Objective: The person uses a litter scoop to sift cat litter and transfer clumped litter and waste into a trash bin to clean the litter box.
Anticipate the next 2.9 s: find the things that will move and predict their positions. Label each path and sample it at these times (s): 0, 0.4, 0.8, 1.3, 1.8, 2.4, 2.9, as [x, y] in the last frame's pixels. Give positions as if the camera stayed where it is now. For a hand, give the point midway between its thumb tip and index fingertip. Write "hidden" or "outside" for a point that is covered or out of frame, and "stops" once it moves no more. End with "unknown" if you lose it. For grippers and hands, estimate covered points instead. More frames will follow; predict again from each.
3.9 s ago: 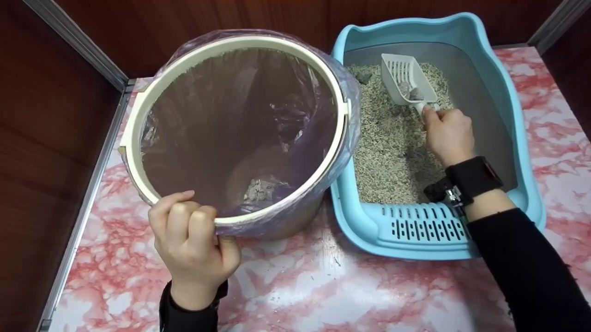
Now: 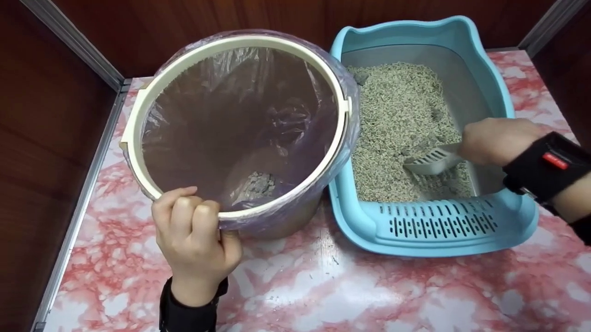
white slotted litter scoop: [432, 160] [427, 152] [430, 149] [405, 136] [403, 132] [396, 124] [390, 106]
right hand: [464, 152] [466, 143] [472, 141] [435, 136] [435, 134] [427, 131] [424, 127]

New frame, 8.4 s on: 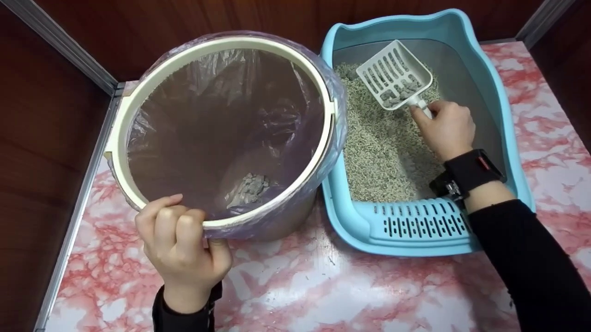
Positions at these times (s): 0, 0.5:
white slotted litter scoop: [394, 76] [407, 36]
right hand: [424, 113] [434, 79]

